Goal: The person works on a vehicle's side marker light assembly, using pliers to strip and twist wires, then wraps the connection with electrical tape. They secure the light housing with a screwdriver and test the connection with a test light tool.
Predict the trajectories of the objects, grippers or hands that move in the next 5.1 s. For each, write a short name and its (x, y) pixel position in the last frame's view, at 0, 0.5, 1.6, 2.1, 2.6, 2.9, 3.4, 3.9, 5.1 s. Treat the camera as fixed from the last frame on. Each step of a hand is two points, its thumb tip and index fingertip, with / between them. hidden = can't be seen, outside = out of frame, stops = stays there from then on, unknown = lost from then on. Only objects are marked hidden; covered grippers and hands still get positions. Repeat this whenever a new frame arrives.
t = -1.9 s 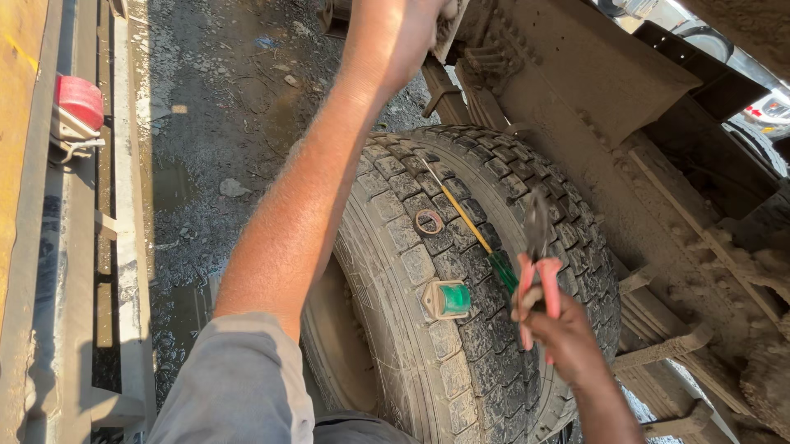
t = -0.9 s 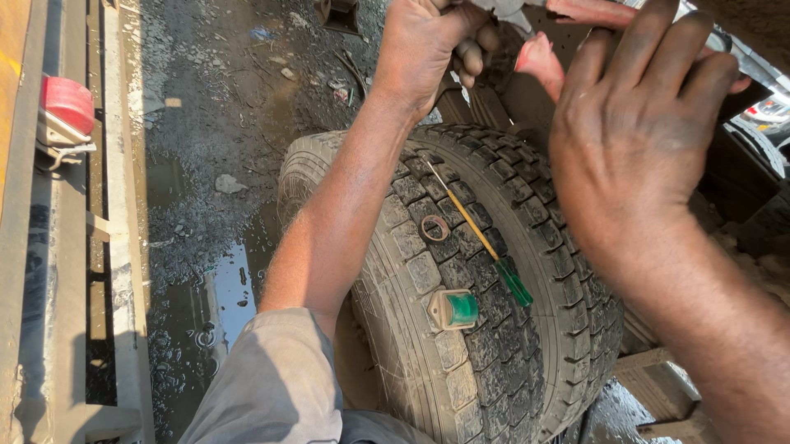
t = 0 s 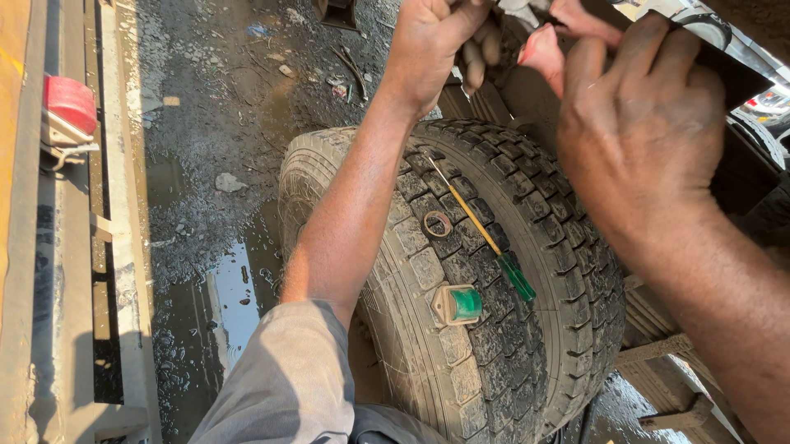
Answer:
pink-handled pliers: (552, 35) (536, 27) (575, 195) (594, 156) (554, 128) (554, 112) (555, 100) (585, 134) (566, 61)
thin vehicle wires: hidden hidden (463, 13) (542, 55) (567, 20) hidden hidden hidden hidden
left hand: outside/(490, 30) outside/(484, 5) (447, 23)/(443, 9) (526, 42)/(530, 13) (526, 25)/(535, 2) (534, 22)/(537, 13) (536, 36)/(540, 19) (535, 27)/(550, 2) outside/(506, 5)
right hand: (589, 95)/(624, 73) (580, 121)/(594, 104) (579, 259)/(558, 230) (554, 229)/(552, 171) (529, 192)/(548, 124) (518, 178)/(554, 118) (531, 163)/(554, 110) (534, 203)/(519, 138) (578, 117)/(587, 90)

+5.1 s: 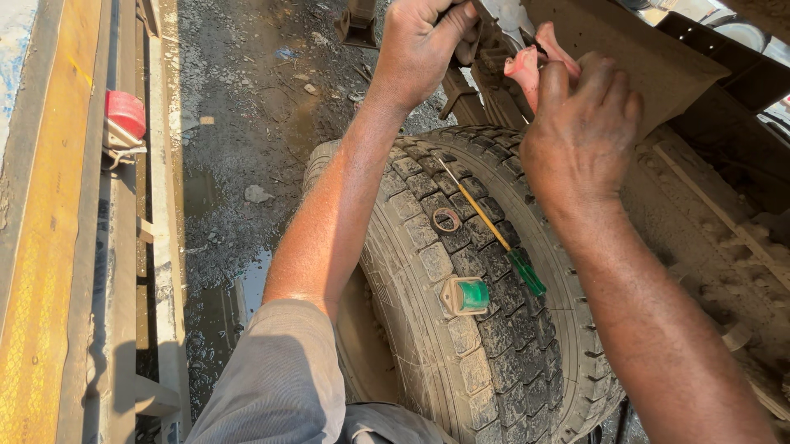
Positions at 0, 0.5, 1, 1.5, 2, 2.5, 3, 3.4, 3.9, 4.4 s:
pink-handled pliers: (531, 52) (510, 79) (508, 246) (486, 244) (504, 288) stops
white and green marker light: hidden hidden hidden hidden outside (376, 152) (350, 73) (358, 53) (378, 50) (381, 52)
left hand: (474, 4)/(482, 12) (448, 3)/(460, 32) (450, 91)/(456, 81) outside (535, 431)/(566, 416) (380, 99)/(377, 94) outside outside (422, 3)/outside (438, 6)/outside
right hand: (559, 106)/(563, 80) (536, 151)/(505, 114) (504, 282)/(516, 273) (491, 274)/(502, 252) (524, 242)/(522, 215) (394, 153)/(389, 99) (426, 26)/outside (437, 8)/outside (430, 14)/outside (440, 16)/outside

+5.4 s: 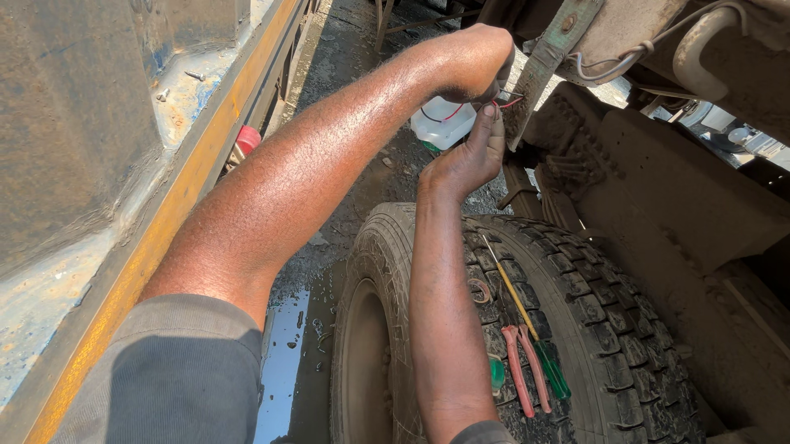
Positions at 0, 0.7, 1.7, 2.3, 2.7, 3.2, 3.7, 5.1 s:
white and green marker light: (443, 126) (447, 120) (453, 116) (445, 113) (451, 108) (445, 104) (443, 110) (443, 117)
left hand: (485, 96)/(489, 84) (479, 98)/(493, 92) (484, 96)/(493, 97) (480, 93)/(490, 99) (482, 84)/(501, 94) (478, 82)/(500, 89) (481, 86)/(499, 87) (494, 82)/(499, 70)
right hand: (488, 112)/(486, 99) (494, 111)/(482, 86) (495, 112)/(484, 88) (485, 107)/(485, 95) (484, 118)/(477, 97) (487, 104)/(475, 84) (495, 109)/(484, 96) (500, 104)/(488, 79)

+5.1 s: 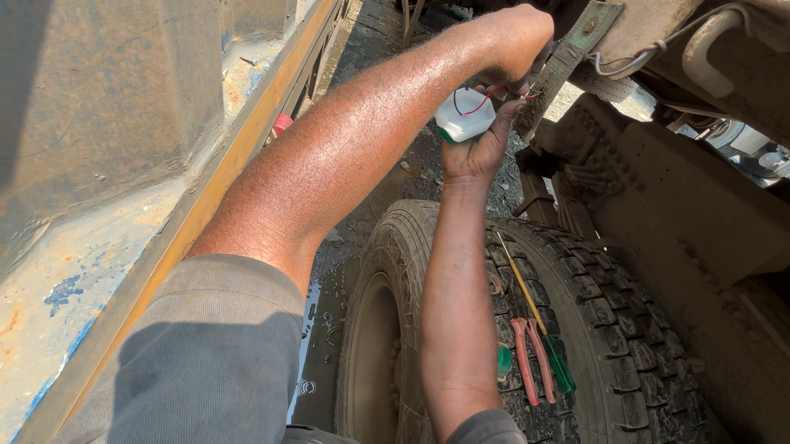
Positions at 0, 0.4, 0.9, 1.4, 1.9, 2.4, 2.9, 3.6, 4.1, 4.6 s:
white and green marker light: (464, 116) (454, 136) (487, 145) (485, 155) (471, 150) (488, 166) (497, 161) stops
left hand: (515, 87)/(521, 76) (526, 82)/(529, 61) (527, 89)/(518, 79) (487, 104)/(484, 94) (446, 112)/(456, 121) (476, 123)/(481, 118) (525, 112)/(526, 109) (532, 115)/(539, 112) (537, 107)/(543, 110) (539, 106)/(545, 109)
right hand: (520, 106)/(510, 83) (509, 109)/(504, 103) (549, 87)/(522, 85) (542, 105)/(536, 109) (543, 114)/(542, 108) (542, 116)/(536, 117) (535, 121)/(531, 115) (537, 124)/(537, 120) (555, 107)/(539, 121) (546, 115)/(549, 110)

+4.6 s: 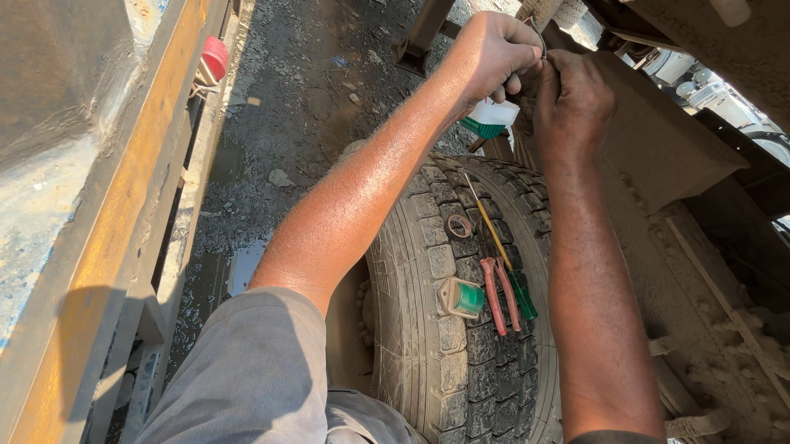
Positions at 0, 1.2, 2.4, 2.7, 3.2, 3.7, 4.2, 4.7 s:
left hand: (536, 51)/(541, 55) (528, 57)/(531, 54) (527, 58)/(535, 49) (527, 58)/(536, 50) (527, 56)/(534, 50) (521, 59)/(528, 53) (521, 60)/(530, 55) (518, 52)/(510, 66)
right hand: (544, 61)/(549, 57) (539, 67)/(543, 68) (541, 68)/(545, 67) (552, 72)/(541, 69) (529, 74)/(527, 72) (538, 66)/(526, 78) (538, 63)/(526, 75) (540, 54)/(531, 57)

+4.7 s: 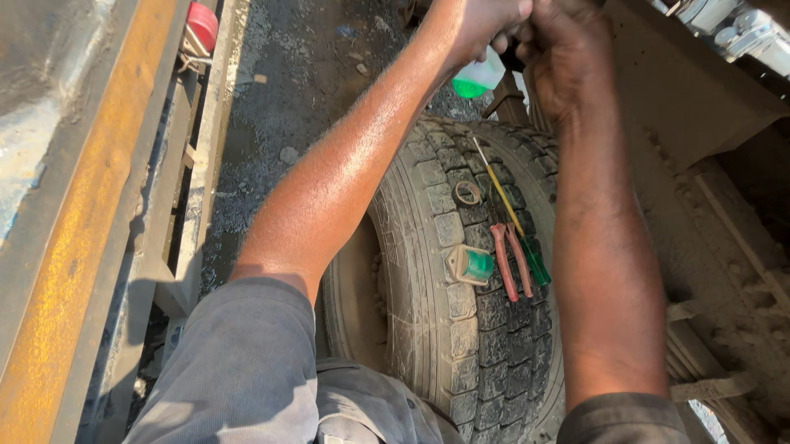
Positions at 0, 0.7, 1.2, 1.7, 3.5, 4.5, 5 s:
white and green marker light: (478, 75) (486, 76) (466, 82) (467, 82) (476, 96) stops
roll of electrical tape: (467, 194) (473, 200) (513, 235) (556, 275) hidden hidden hidden
thin vehicle wires: hidden hidden outside outside (527, 5) (527, 4) (526, 14)
left hand: (515, 0)/(508, 17) (476, 215)/(478, 177) (497, 277)/(518, 194) (504, 278)/(539, 226) outside/(546, 427) (499, 440)/(552, 411) (499, 438)/(556, 420)
right hand: outside/(528, 3) (558, 11)/(539, 22) (518, 29)/(504, 21) (515, 34)/(501, 26) (520, 56)/(507, 41) (515, 54)/(502, 42) (517, 62)/(503, 49)

